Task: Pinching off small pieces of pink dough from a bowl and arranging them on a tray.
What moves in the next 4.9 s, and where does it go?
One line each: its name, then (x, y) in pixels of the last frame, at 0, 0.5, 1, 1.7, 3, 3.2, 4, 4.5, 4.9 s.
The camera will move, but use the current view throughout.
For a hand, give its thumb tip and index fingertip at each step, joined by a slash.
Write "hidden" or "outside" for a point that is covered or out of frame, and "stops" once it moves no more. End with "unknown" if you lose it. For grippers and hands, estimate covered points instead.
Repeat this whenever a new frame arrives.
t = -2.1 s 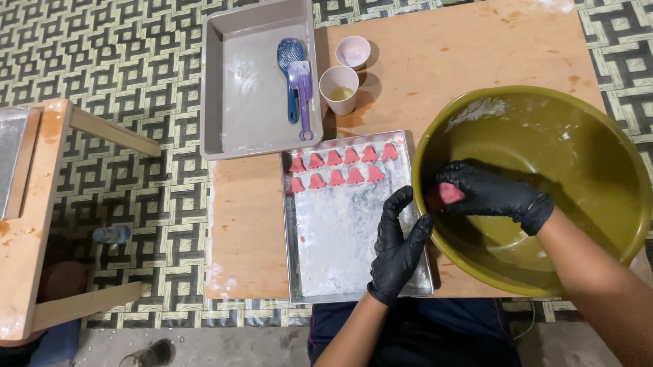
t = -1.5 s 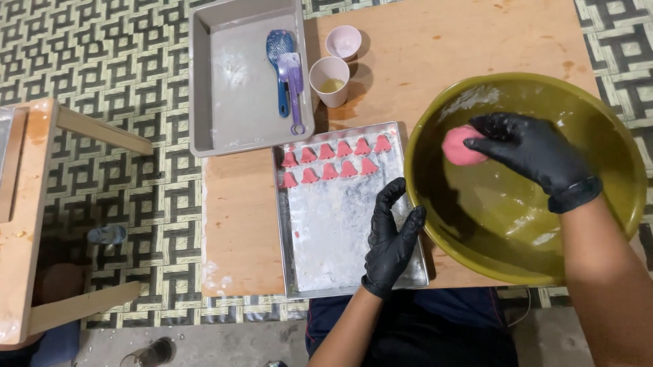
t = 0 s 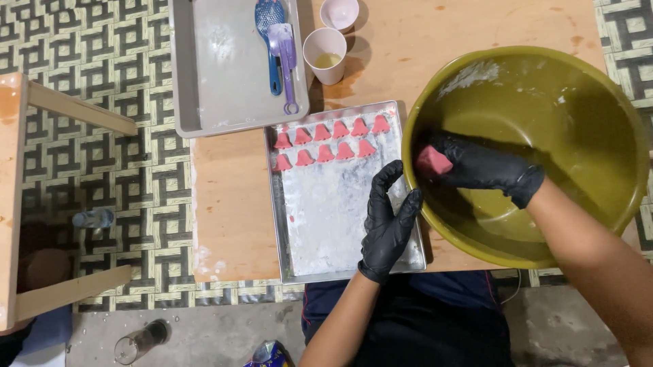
large pink dough lump: (433, 162) (463, 170) (428, 157) (472, 158) (448, 204) (461, 167) (438, 186) (444, 191) (440, 157)
left hand: (415, 197)/(399, 168) (418, 183)/(399, 160) (414, 196)/(399, 167) (414, 195)/(398, 168) (416, 175)/(394, 154) (413, 190)/(397, 164) stops
right hand: (441, 180)/(429, 150) (467, 180)/(447, 149) (429, 171)/(424, 141) (465, 160)/(457, 152) (441, 220)/(438, 193) (457, 176)/(451, 165) (442, 197)/(439, 203) (439, 201)/(445, 195) (482, 105)/(467, 103)

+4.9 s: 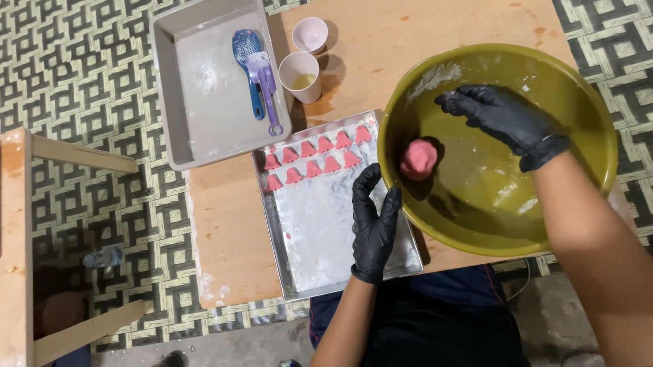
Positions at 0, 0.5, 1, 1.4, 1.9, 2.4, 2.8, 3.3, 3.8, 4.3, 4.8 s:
large pink dough lump: (418, 159) (418, 159) (452, 187) (423, 144) (417, 173) stops
left hand: (395, 194)/(378, 170) (398, 174)/(377, 158) (396, 195)/(378, 170) stops
right hand: (454, 104)/(441, 103) (450, 152)/(441, 165) (442, 187)/(436, 173) (436, 117)/(436, 104) (413, 164)/(408, 158) (420, 173)/(414, 155) (420, 160)/(419, 151) (420, 156)/(420, 151) (424, 147)/(428, 132) (412, 157)/(417, 146) (415, 155)/(415, 149)

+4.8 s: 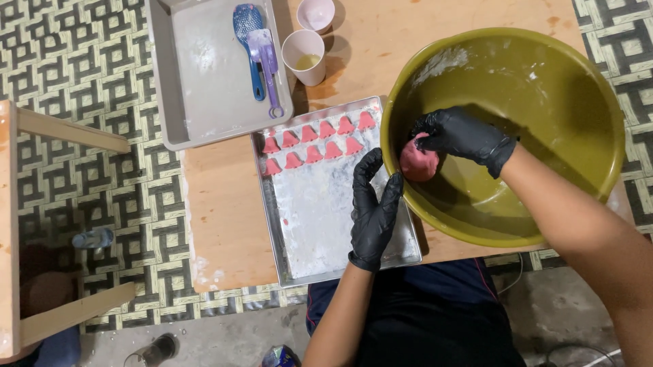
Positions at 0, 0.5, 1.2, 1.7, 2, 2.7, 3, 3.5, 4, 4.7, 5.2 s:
small pink dough piece: hidden (426, 140) (431, 141) (497, 98) (498, 109) (489, 124) (485, 132) (451, 132) (439, 142) (446, 137) (447, 135)
left hand: (397, 181)/(378, 156) (396, 181)/(379, 157) (397, 181)/(381, 157) (398, 179)/(381, 155) (398, 178)/(382, 154) (397, 176)/(380, 153) (398, 175)/(382, 150) (403, 157)/(386, 139) (404, 160)/(387, 143) stops
right hand: (418, 146)/(418, 140) (422, 139)/(424, 132) (426, 151)/(425, 142) (536, 91)/(511, 90) (506, 117)/(497, 98) (545, 118)/(540, 155) (474, 138)/(471, 124) (447, 140)/(445, 127) (440, 153)/(433, 132) (446, 135)/(442, 127) (444, 134)/(441, 121)

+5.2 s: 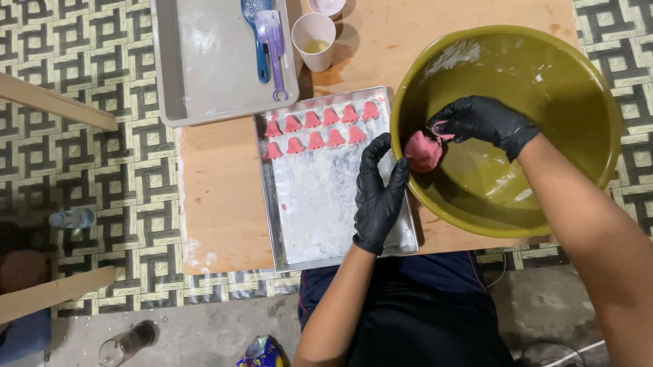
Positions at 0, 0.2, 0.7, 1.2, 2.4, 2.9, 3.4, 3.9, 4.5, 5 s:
small pink dough piece: (442, 131) (451, 109) (443, 146) (441, 138) (493, 93) (462, 87) (482, 100) (478, 86) (482, 79) (452, 75)
left hand: (408, 151)/(390, 132) (402, 163)/(387, 138) (406, 144)/(388, 127) (402, 161)/(387, 137) (403, 161)/(388, 137) (402, 160)/(387, 136) (405, 143)/(388, 126) (400, 160)/(384, 136) (404, 141)/(386, 125) (404, 139)/(386, 122)
right hand: (440, 130)/(437, 118) (466, 104)/(447, 101) (436, 137)/(437, 132) (436, 135)/(437, 126) (498, 55)/(496, 84) (471, 65)/(463, 80) (487, 49)/(494, 101) (494, 56)/(470, 69) (504, 50)/(464, 65) (476, 54)/(457, 62)

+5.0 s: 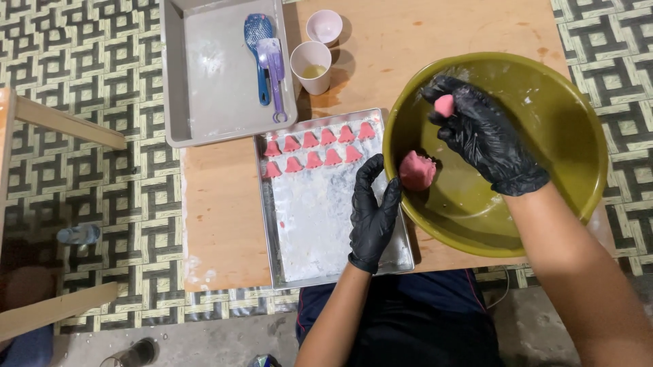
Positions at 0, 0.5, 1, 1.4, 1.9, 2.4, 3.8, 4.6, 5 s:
small pink dough piece: (445, 105) (453, 111) (484, 114) (475, 103) (443, 105) (482, 117) (459, 110) (477, 100) (487, 96)
left hand: (399, 165)/(383, 148) (400, 168)/(384, 151) (396, 183)/(382, 160) (394, 183)/(380, 160) (399, 164)/(383, 149) (395, 184)/(381, 161) (392, 182)/(379, 161) (396, 167)/(379, 152) (393, 182)/(380, 160)
right hand: (467, 86)/(450, 93) (468, 85)/(450, 94) (493, 74)/(482, 119) (495, 76)/(461, 94) (462, 92)/(445, 91) (487, 80)/(465, 96) (442, 129)/(438, 100) (487, 75)/(468, 95) (506, 73)/(469, 93)

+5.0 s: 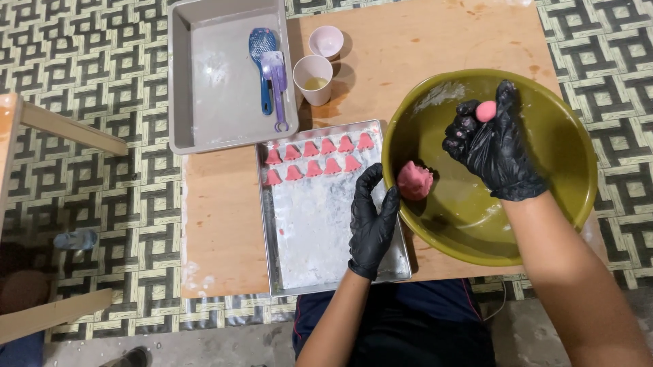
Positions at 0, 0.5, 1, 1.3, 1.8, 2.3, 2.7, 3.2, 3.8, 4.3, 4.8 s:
small pink dough piece: (486, 111) (471, 118) (468, 132) (467, 140) stops
small pink dough piece: hidden hidden hidden hidden hidden (419, 153) (416, 166) (422, 159) (408, 161) (418, 153) (416, 150)
left hand: (395, 192)/(381, 170) (396, 177)/(381, 160) (397, 196)/(384, 174) (397, 186)/(381, 169) (395, 198)/(380, 173) (399, 181)/(383, 165) stops
right hand: (505, 89)/(468, 107) (485, 93)/(460, 113) (467, 141)/(465, 135) (470, 130)/(469, 121) (412, 180)/(414, 173) (420, 163)/(423, 153) (433, 162)/(427, 177) (421, 165)/(422, 153) (405, 169)/(408, 162) (416, 166)/(420, 153) (408, 159)/(410, 150)

